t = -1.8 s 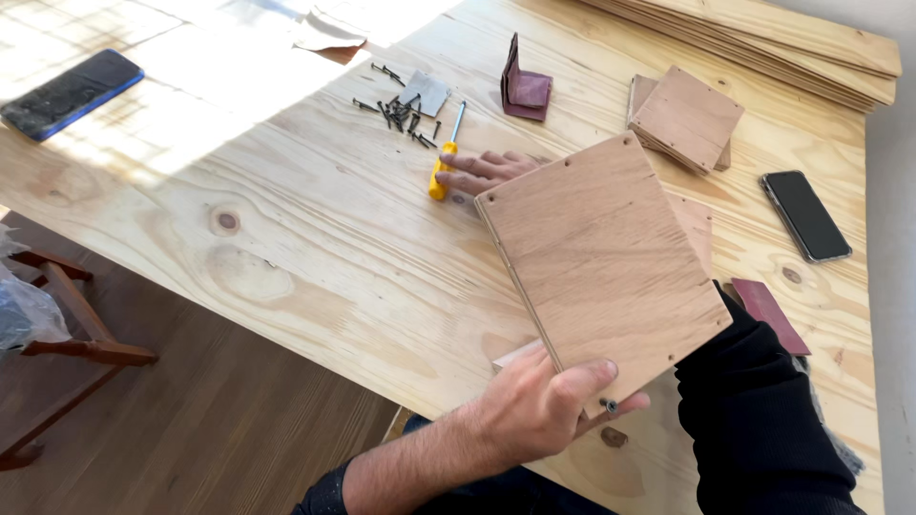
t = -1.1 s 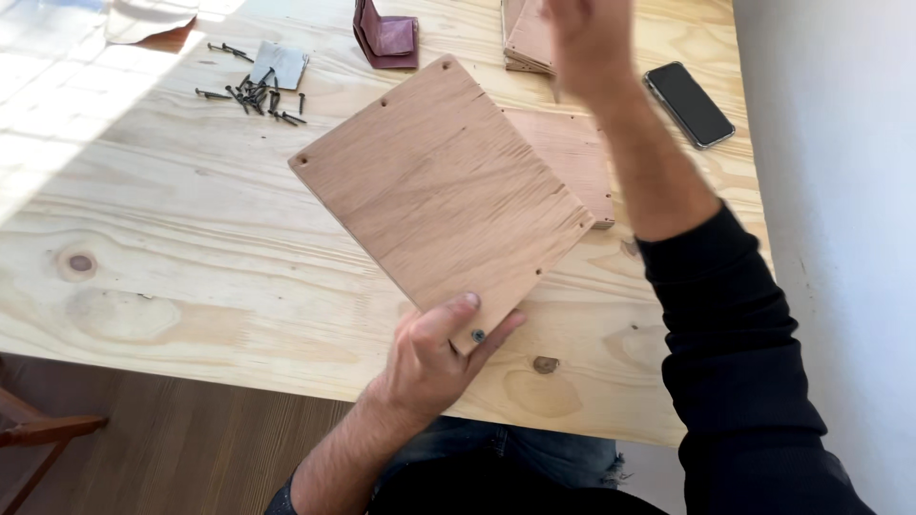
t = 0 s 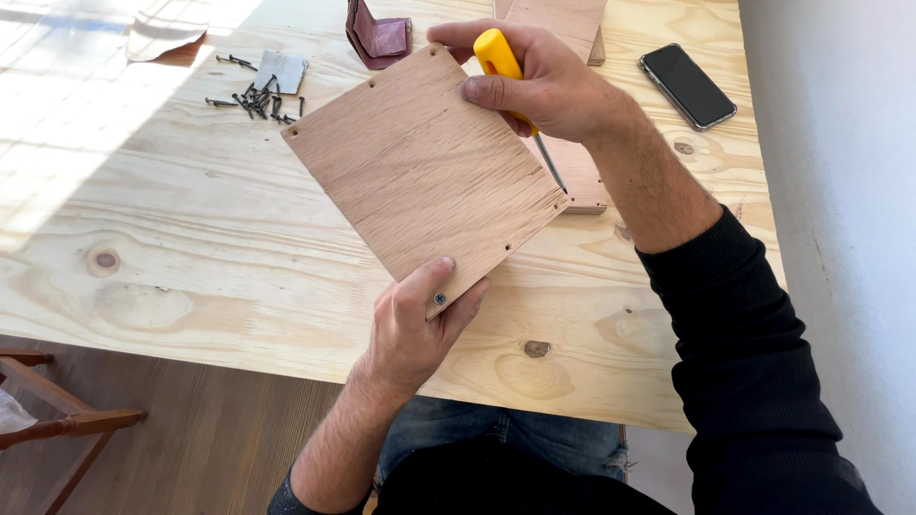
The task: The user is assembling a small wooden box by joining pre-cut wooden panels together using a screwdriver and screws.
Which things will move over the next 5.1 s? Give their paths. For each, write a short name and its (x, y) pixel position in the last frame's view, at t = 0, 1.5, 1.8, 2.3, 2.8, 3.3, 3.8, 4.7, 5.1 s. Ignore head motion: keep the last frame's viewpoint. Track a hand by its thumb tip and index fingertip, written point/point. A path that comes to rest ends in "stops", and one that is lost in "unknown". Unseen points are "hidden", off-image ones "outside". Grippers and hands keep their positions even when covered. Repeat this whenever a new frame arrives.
yellow-handled screwdriver: (521, 103) (499, 376) (481, 360) (369, 438) (503, 265) (452, 266) (463, 249) (359, 284) (292, 316)
L-shaped pair of joined plywood panels: (426, 179) (425, 180) (421, 181) (421, 178) (408, 168) (406, 164) (406, 162) (405, 164) (397, 162)
black screw: (439, 299) (298, 459) (302, 444) (250, 494) (352, 343) (331, 376) (354, 361) (299, 424) (257, 453)
left hand: (479, 289)/(435, 273) (508, 274)/(454, 274) (509, 276)/(456, 275) (508, 276)/(457, 275) (487, 254)/(438, 253) (488, 253)/(436, 252) (485, 254)/(434, 255) (487, 257)/(433, 255) (481, 251)/(424, 265)

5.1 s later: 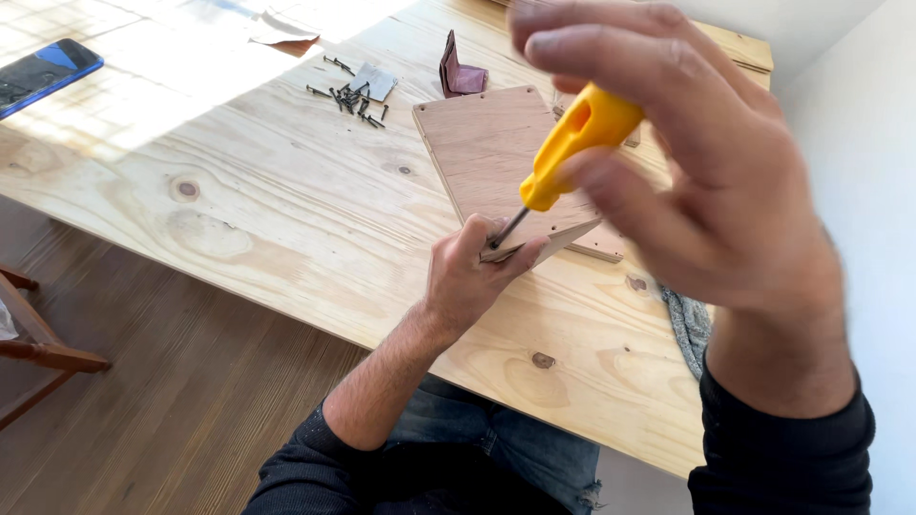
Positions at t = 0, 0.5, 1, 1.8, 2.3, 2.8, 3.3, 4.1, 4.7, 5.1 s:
yellow-handled screwdriver: (561, 157) (572, 163) (590, 171) (586, 160) (597, 185) (613, 187) (681, 238) (616, 281) (610, 277) (612, 269)
L-shaped pair of joined plywood panels: (495, 160) (502, 164) (498, 158) (503, 155) (507, 157) (506, 154) (518, 170) (516, 174) (512, 169) (510, 161)
left hand: (540, 247)/(491, 247) (541, 249)/(482, 255) (541, 252)/(497, 251) (539, 246)/(493, 243) (537, 251)/(497, 233) (533, 245)/(496, 225) (551, 256)/(514, 235) (394, 187)/(396, 155) (352, 116)/(357, 119) (344, 131)/(342, 129)
right hand: (550, 194)/(549, 70) (640, 123)/(584, 43) (571, 168)/(591, 83) (606, 141)/(595, 82) (628, 151)/(642, 96) (661, 157)/(697, 93) (683, 169)/(668, 153) (607, 211)/(583, 191) (604, 206)/(578, 191) (606, 202)/(584, 195)

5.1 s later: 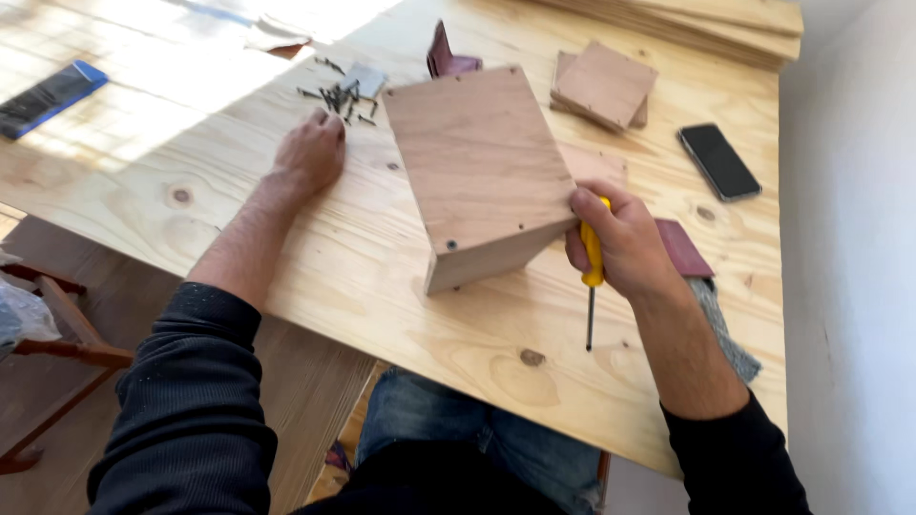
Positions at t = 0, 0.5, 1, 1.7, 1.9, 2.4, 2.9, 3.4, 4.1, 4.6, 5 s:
yellow-handled screwdriver: (593, 269) (598, 276) stops
L-shaped pair of joined plywood panels: (479, 160) (484, 164) (488, 147) (487, 149) (489, 146) (488, 146) (485, 150) (487, 149) (492, 142) (506, 143) (535, 171)
black screw: hidden (333, 171) (506, 218) (534, 226) (542, 228) hidden hidden hidden hidden hidden (531, 226)
left hand: (338, 137)/(336, 135) (324, 170)/(328, 166) (497, 201)/(516, 194) (548, 231)/(543, 233) (530, 227)/(565, 223) (540, 237)/(551, 239) (538, 226)/(527, 233) (559, 241)/(527, 228) (549, 226)/(524, 227) (551, 226)/(522, 225) (518, 226)/(503, 203)
right hand: (582, 198)/(561, 191) (581, 199)/(558, 191) (582, 205)/(564, 209) stops

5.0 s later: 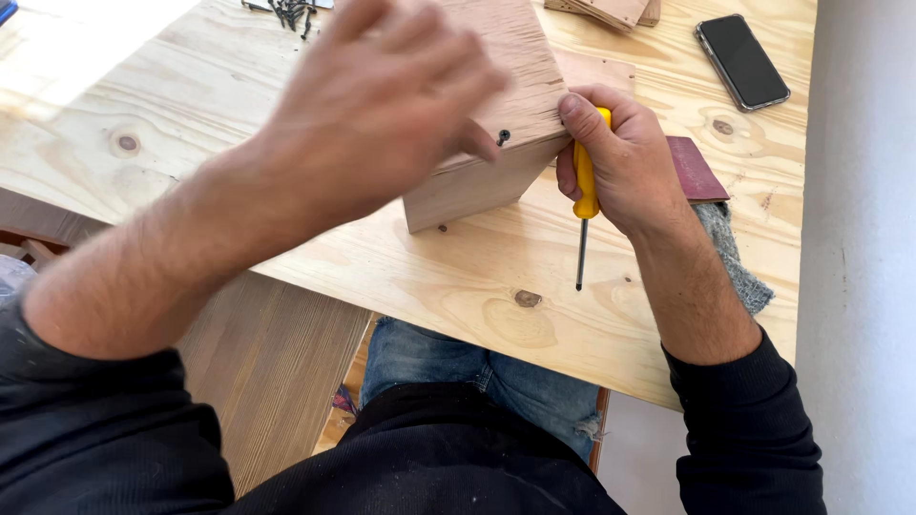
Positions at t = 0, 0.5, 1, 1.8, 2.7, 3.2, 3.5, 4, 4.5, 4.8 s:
yellow-handled screwdriver: (585, 200) (591, 194) (675, 152) (655, 196) (631, 237) (633, 209) (619, 215) (617, 227) (614, 231) (631, 216)
L-shaped pair of joined plywood panels: (504, 64) (455, 74) (456, 75) (495, 136) (510, 156) (499, 140) (478, 133) (484, 138) (490, 139) (504, 150)
black screw: hidden (440, 171) (484, 196) (499, 232) hidden hidden hidden hidden hidden hidden
black screw: (502, 137) (522, 133) (534, 138) (530, 186) (529, 188) (529, 189) (512, 180) (518, 185) hidden hidden
left hand: (482, 136)/(460, 107) (475, 196)/(465, 180) (450, 181)/(444, 185) (470, 206)/(477, 196) (463, 212)/(468, 202) (462, 193)/(464, 184) (452, 186)/(463, 175) (458, 195)/(469, 180) (450, 193)/(454, 192) (462, 207)/(464, 201)
right hand: (563, 98)/(548, 114) (598, 91)/(572, 91) (753, 46)/(723, 81) (749, 177)/(725, 194) (649, 254)/(657, 231) (644, 225)/(674, 203) (631, 224)/(634, 222) (607, 242)/(630, 248) (606, 233)/(625, 252) (626, 215)/(646, 230)

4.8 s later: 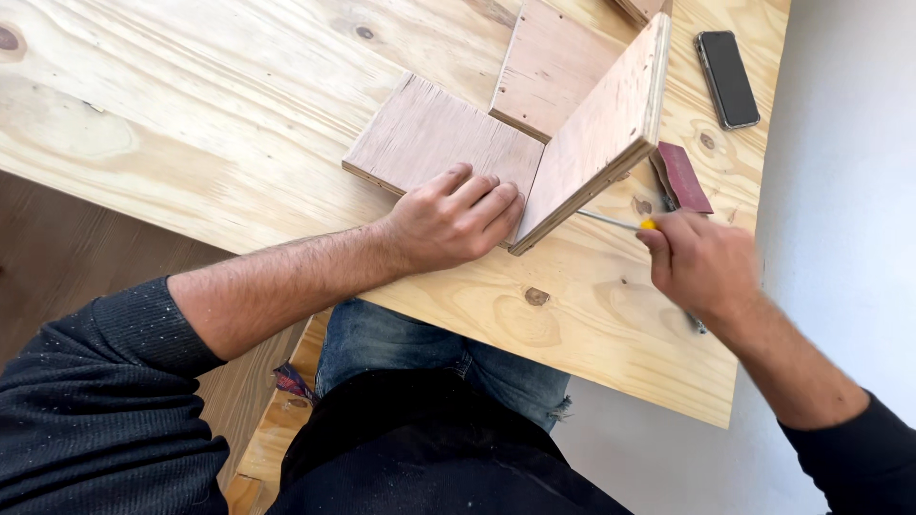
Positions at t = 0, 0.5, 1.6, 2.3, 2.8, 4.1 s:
yellow-handled screwdriver: (647, 226) (640, 232) (642, 251) (639, 257) (648, 259) (645, 293)
L-shaped pair of joined plywood panels: (572, 150) (575, 161) (580, 169) (583, 178) (579, 185) (605, 196)
left hand: (514, 205)/(513, 197) (513, 212)/(510, 204) (514, 218)/(513, 214) (517, 232)/(519, 221) (506, 227)/(501, 225) (525, 231)/(524, 233)
right hand: (646, 225)/(657, 241) (633, 239)/(654, 245) (625, 257)/(657, 254) (623, 264)/(642, 255) (627, 281)/(655, 276) (629, 309)/(655, 317)

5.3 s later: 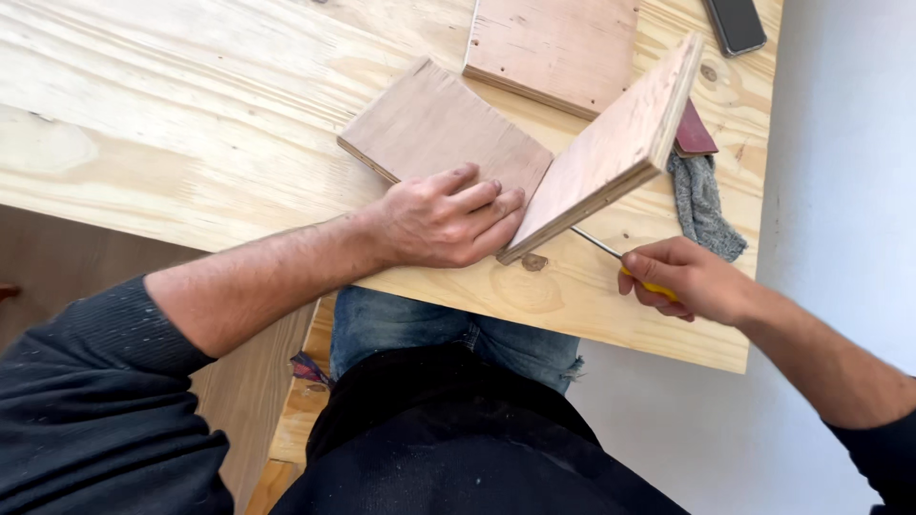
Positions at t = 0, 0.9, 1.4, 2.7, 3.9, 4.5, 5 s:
yellow-handled screwdriver: (627, 265) (661, 242) (657, 254) (630, 261) (661, 239) (744, 145) (730, 124)
L-shaped pair of joined plywood panels: (590, 160) (587, 138) (595, 135) (598, 148) (588, 108) (631, 40) (616, 9)
black screw: hidden hidden hidden hidden (537, 233) (545, 196) (530, 146)
black screw: hidden (554, 199) (559, 203) (542, 208) (555, 187) (638, 186) (626, 145)
left hand: (517, 219)/(518, 209) (525, 208)/(522, 205) (531, 217)/(528, 207) (537, 221)/(545, 207) (526, 192)/(516, 196) (578, 208)/(546, 188) outside
right hand: (632, 266)/(636, 301) (645, 255)/(680, 251) (638, 258)/(673, 296) (625, 264)/(634, 292) (647, 242)/(675, 277) (736, 175)/(700, 146) (719, 139)/(678, 127)

